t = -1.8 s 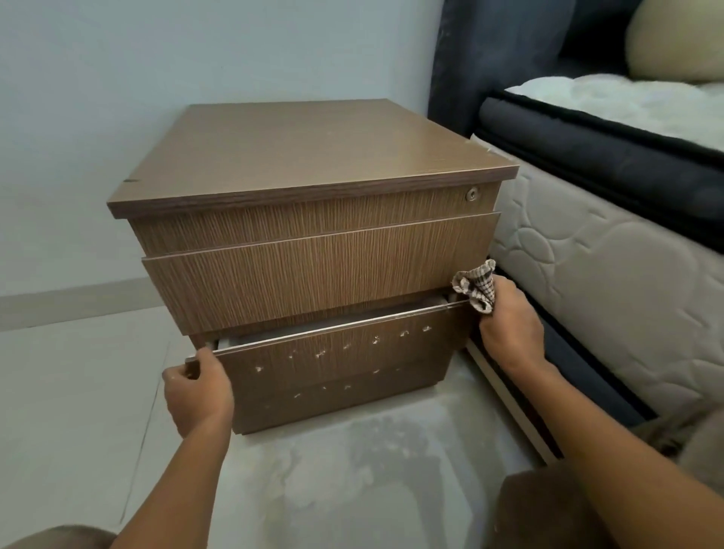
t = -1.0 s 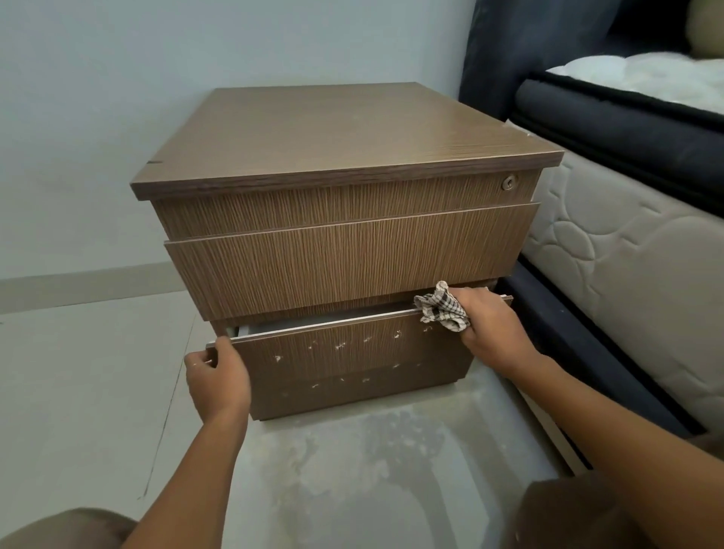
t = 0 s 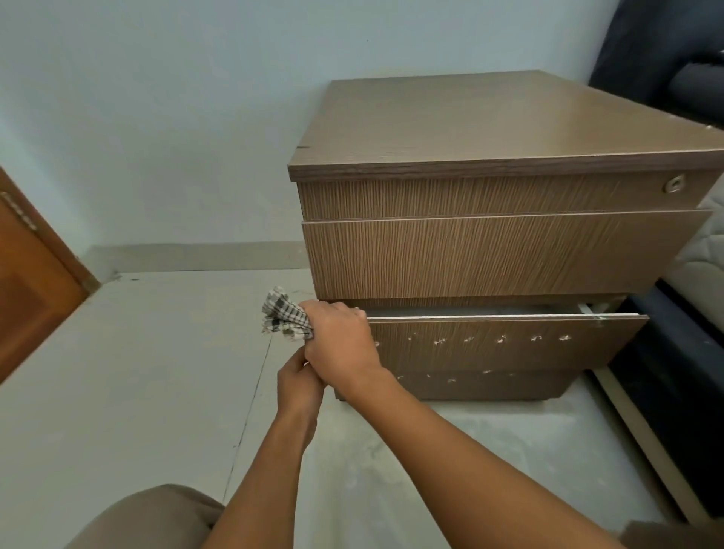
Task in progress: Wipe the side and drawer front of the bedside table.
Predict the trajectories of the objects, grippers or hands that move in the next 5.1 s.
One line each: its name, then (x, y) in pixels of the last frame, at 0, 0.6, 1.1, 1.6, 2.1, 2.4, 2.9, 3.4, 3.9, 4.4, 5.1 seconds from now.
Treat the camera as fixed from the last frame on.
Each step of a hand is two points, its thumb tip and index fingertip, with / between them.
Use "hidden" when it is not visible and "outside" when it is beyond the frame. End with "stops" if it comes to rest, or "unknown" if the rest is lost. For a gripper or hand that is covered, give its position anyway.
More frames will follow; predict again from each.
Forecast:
checkered cloth: (287, 316) (296, 325) (450, 356) (582, 364) (636, 327) (581, 330) (441, 333) (319, 357) (394, 373) (354, 342) (394, 401)
wood-grain drawer: (481, 344) (482, 345) (480, 344) (462, 332) stops
left hand: (318, 362)/(332, 353) (319, 368)/(332, 353) (322, 336)/(317, 330) (328, 325)/(318, 322) (333, 325)/(320, 321) (336, 327)/(322, 320) (322, 322)/(335, 319) (314, 315)/(329, 320) (312, 313)/(333, 315) (306, 315)/(335, 314) (330, 348)/(336, 343)
right hand: (315, 335)/(301, 320) (318, 342)/(292, 314) (443, 348)/(447, 338) (570, 365)/(579, 353) (615, 330)/(635, 323) (560, 334)/(576, 327) (420, 335)/(467, 322) (317, 388)/(319, 331) (387, 376)/(390, 368) (344, 358)/(361, 321) (390, 394)/(384, 388)

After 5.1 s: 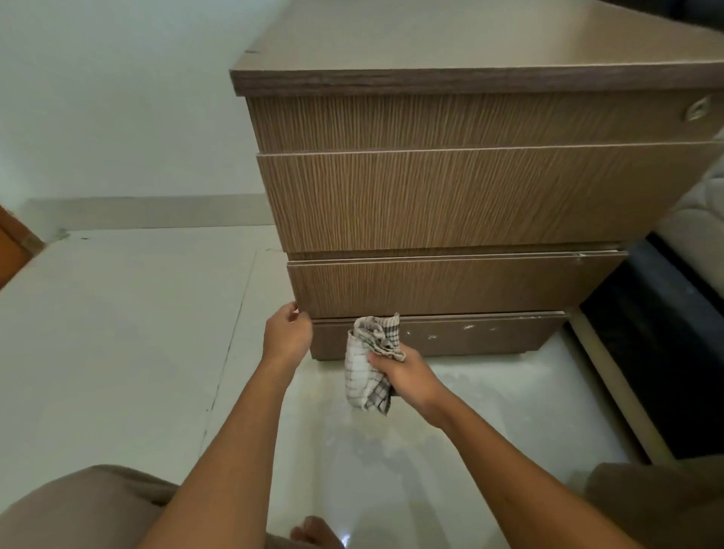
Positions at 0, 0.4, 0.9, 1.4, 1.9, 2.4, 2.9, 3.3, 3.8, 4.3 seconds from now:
checkered cloth: (372, 360) (427, 352) (554, 339) (545, 337) (528, 340) (541, 332) (493, 340) (399, 349) (297, 356) (283, 323)
wood-grain drawer: (436, 336) (435, 333) (441, 345) (439, 357) (439, 355) (437, 353) (437, 354) (434, 351) stops
left hand: (302, 307)/(309, 301) (311, 321)/(319, 329) (312, 326)/(309, 335) (307, 336)/(303, 345) (305, 334)/(304, 343) (305, 333)/(304, 343) (306, 332)/(306, 341) (298, 344)/(306, 346) (291, 355)/(307, 343) (290, 357)/(311, 343)
right hand: (368, 353)/(362, 348) (419, 349)/(415, 339) (538, 350)/(548, 337) (556, 346)/(550, 318) (535, 348)/(532, 336) (541, 340)/(541, 318) (501, 352)/(500, 339) (409, 359)/(410, 332) (313, 361)/(311, 331) (281, 337)/(279, 334)

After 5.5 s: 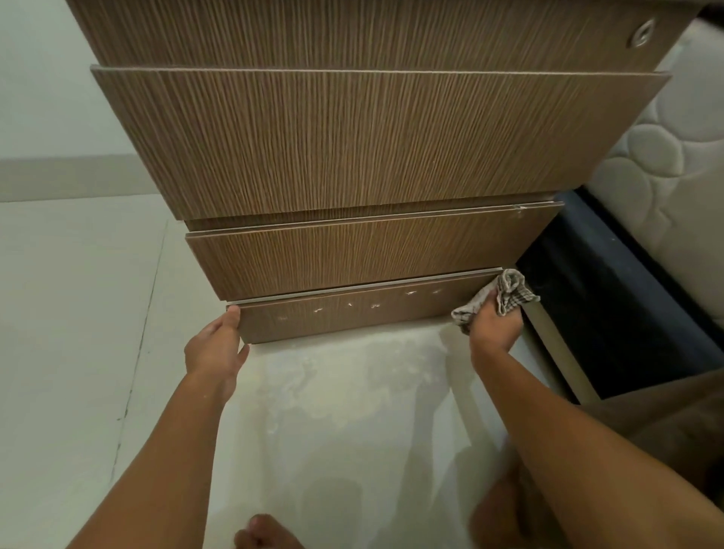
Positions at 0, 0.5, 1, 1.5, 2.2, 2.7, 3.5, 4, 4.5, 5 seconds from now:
checkered cloth: (501, 297) (416, 298) (301, 328) (247, 356) (276, 338) (385, 352) (292, 348) (265, 360) (356, 285) (214, 311)
left hand: (234, 308)/(233, 313) (235, 309)/(233, 311) (233, 308)/(235, 308) (212, 306)/(233, 310) (217, 311)/(231, 314) (218, 312)/(230, 316) (220, 314)/(234, 316) (197, 298)/(230, 306) (173, 269)/(213, 267) (166, 264)/(211, 274)
right hand: (493, 290)/(491, 293) (402, 305)/(399, 304) (289, 329)/(287, 328) (252, 357)/(244, 357) (275, 348)/(265, 342) (390, 352)/(394, 349) (298, 344)/(296, 338) (272, 353)/(263, 351) (334, 287)/(365, 273) (206, 325)/(195, 321)

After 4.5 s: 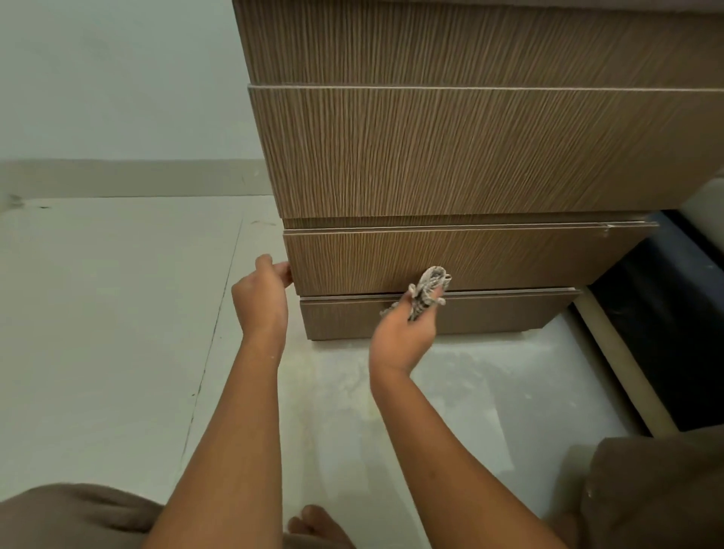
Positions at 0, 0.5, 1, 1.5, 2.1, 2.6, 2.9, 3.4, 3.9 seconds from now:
checkered cloth: (425, 292) (294, 304) (338, 319) (379, 166) outside outside outside outside outside
left hand: (264, 262)/(298, 264) (260, 257)/(296, 270) (297, 289)/(316, 292) (332, 158)/(342, 172) outside outside outside outside outside
right hand: (405, 292)/(435, 281) (287, 316)/(277, 311) (338, 304)/(324, 299) (384, 117)/(376, 105) outside outside outside outside outside

